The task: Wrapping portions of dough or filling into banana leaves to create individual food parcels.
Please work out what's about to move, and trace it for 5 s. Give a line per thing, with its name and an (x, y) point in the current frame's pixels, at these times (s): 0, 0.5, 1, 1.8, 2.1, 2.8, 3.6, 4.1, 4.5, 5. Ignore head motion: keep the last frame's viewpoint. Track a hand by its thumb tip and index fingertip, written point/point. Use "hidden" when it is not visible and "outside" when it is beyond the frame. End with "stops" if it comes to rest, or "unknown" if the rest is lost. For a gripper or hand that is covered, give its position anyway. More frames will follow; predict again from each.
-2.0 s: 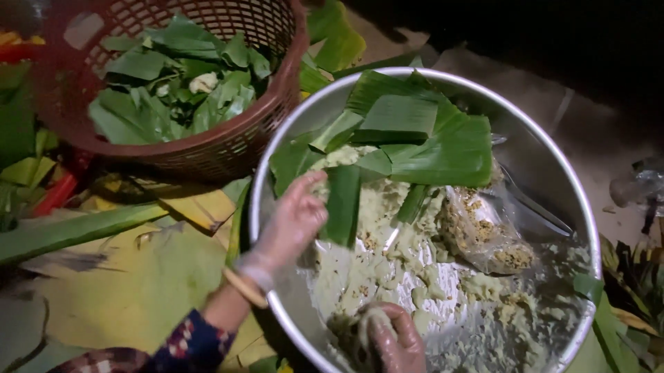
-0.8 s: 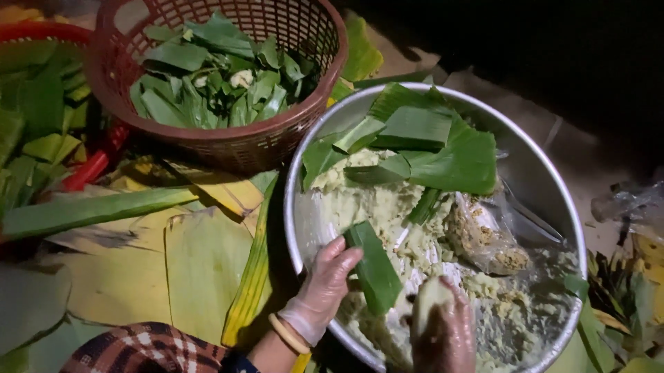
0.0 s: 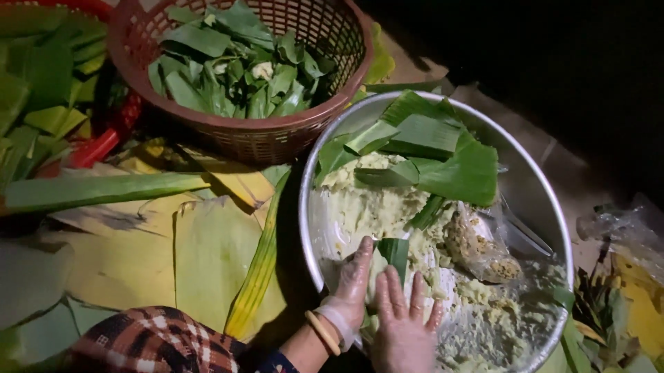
dark green banana leaf piece: (392, 259) (380, 266) (395, 263) (366, 265) (361, 275) (263, 29) stops
broad green banana leaf piece: (332, 155) (332, 155) (332, 155) (332, 155) (332, 155) (352, 181) (378, 213) (405, 256) (420, 282) (435, 307)
small banana leaf piece: (371, 137) (371, 137) (371, 137) (371, 137) (371, 137) (371, 137) (395, 247) (351, 239) (377, 283) (398, 365)
left hand: (363, 239)/(367, 244) (388, 251)/(379, 259) (390, 266)/(391, 249) (371, 251)/(385, 257) (354, 245)/(360, 257) (374, 111)/(384, 92) (394, 250)/(380, 230) (361, 255)/(360, 245) (395, 299)/(373, 293) (409, 363)/(413, 355)
right hand: (397, 330)/(378, 274) (379, 298)/(390, 275) (394, 290)/(401, 268) (365, 285)/(377, 254) (360, 296)/(373, 263) (315, 330)/(327, 318) (395, 290)/(411, 257) unknown

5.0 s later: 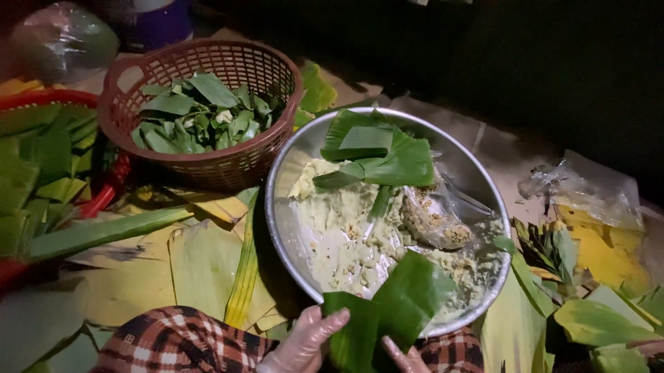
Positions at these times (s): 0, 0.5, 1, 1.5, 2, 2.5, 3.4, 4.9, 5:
broad green banana leaf piece: (413, 295) (389, 314) (374, 262) (379, 264) (364, 248) (365, 283) (336, 312) (318, 224) (316, 222)
small banana leaf piece: (351, 329) (365, 329) (367, 279) (358, 291) (350, 268) (355, 286) (315, 308) (373, 211) (363, 231)
long banana leaf strip: (339, 177) (339, 177) (339, 177) (351, 172) (379, 289) (386, 287) (346, 307) (342, 270) (339, 268)
left hand: (347, 318)/(357, 315) (362, 330)/(363, 306) (355, 256)/(358, 249) (340, 179)/(340, 176) (365, 306)/(366, 289) (349, 281)/(350, 263) (325, 314)/(336, 301) (354, 212)/(358, 207) (355, 230)/(346, 229)
right hand: (387, 343)/(385, 329) (383, 354)/(396, 316) (374, 297)/(396, 286) (368, 310)/(375, 292) (379, 312)/(380, 296) (379, 304)/(390, 301) (364, 345)/(359, 333) (344, 240)/(344, 235) (347, 240)/(345, 239)

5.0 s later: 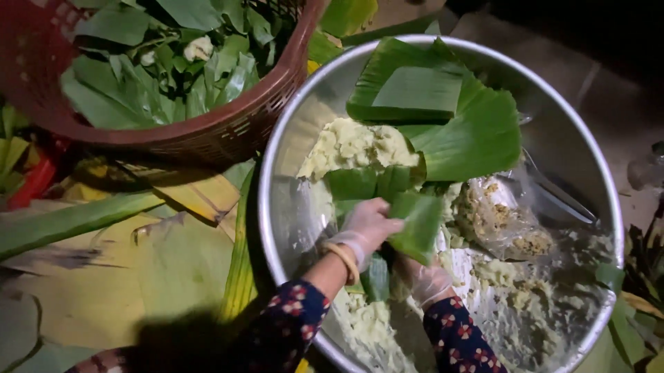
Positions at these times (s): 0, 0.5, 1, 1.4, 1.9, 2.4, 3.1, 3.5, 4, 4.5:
broad green banana leaf piece: (353, 202) (359, 203) (355, 217) (355, 233) (382, 135) (372, 153) (382, 152) stops
small banana leaf piece: (417, 225) (397, 218) (394, 219) (386, 217) (430, 138) (422, 141) stops
long banana leaf strip: (378, 259) (382, 247) (385, 241) (378, 241) (415, 151) stops
pale dough portion: hidden hidden hidden hidden hidden hidden hidden (359, 335) (371, 277) (366, 265)
left hand: (406, 226)/(393, 219) (381, 207)/(365, 202) (349, 194)/(327, 182) (363, 189)/(357, 189) (392, 111)/(385, 33) (380, 118)/(348, 66) (334, 232)/(344, 210) (338, 232)/(346, 214) (345, 245)/(386, 241) (358, 249)/(377, 230)
right hand: (392, 229)/(389, 224) (391, 224)/(396, 220) (390, 224)/(396, 215) (380, 226)/(388, 212) (418, 150)/(423, 131) (475, 154)/(495, 131) (377, 345)/(370, 334) (358, 343)/(348, 324) (380, 287)/(373, 257) (362, 308)/(368, 252)

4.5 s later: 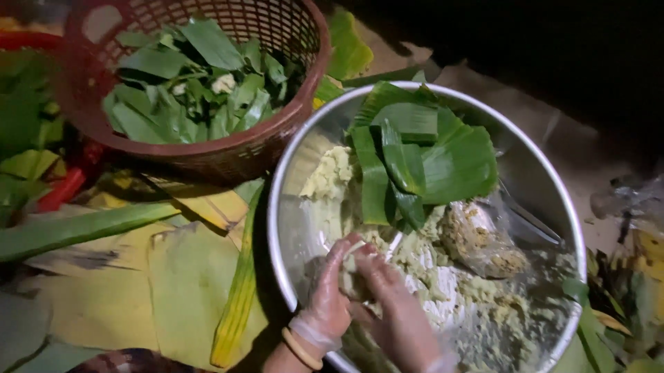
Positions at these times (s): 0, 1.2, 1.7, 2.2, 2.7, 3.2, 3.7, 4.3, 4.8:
pale dough portion: (355, 269) (360, 268) (351, 265) (357, 256) (358, 262) (343, 269) (349, 277) (342, 276) (408, 205)
left hand: (348, 253)/(363, 241) (370, 278)/(366, 252) (359, 266)/(365, 248) (340, 248)/(361, 245) (338, 250)/(353, 221) (324, 242)/(339, 230) (349, 259)/(348, 240) (322, 257)/(341, 225) (334, 192)/(342, 180)
right hand: (351, 310)/(356, 258) (463, 213)/(453, 199) (469, 232)/(458, 223) (365, 310)/(351, 262) (351, 271)/(348, 244) (396, 299)/(373, 302) (394, 349)/(399, 349) (341, 279)/(334, 254) (401, 207)/(403, 180)

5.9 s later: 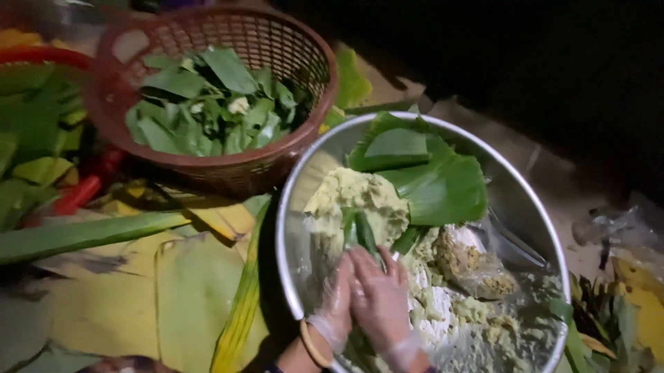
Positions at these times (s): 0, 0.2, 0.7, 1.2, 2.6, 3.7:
broad green banana leaf piece: (351, 238) (348, 247) (336, 304) (314, 277) (329, 276) (298, 268)
long banana leaf strip: (365, 238) (366, 253) (365, 297) (348, 290) (344, 271) hidden
pale dough portion: (359, 282) (353, 291) (345, 316) (339, 305) hidden hidden
left hand: (345, 256)/(361, 256) (338, 263)/(345, 262) (337, 287)/(349, 299) (328, 285)/(341, 282) (341, 287)/(347, 298) (303, 274)/(319, 303)
right hand: (353, 278)/(354, 247) (362, 313)/(367, 274) (380, 344)/(393, 306) (375, 356)/(367, 334) (346, 333)/(359, 306) (326, 319)/(332, 295)

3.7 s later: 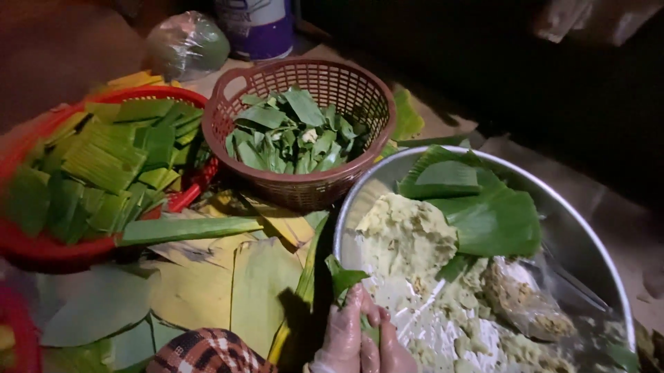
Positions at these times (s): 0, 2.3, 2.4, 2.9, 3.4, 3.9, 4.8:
broad green banana leaf piece: (348, 285) (265, 118) stops
pale dough portion: hidden hidden (391, 288) (409, 291) (398, 292) (375, 309) (400, 290)
left hand: (355, 288)/(367, 317) (373, 265)/(408, 268) (376, 271)/(397, 262) (401, 281)/(414, 279) (411, 302)/(409, 278) (382, 302)/(387, 292) (379, 274)/(408, 274)

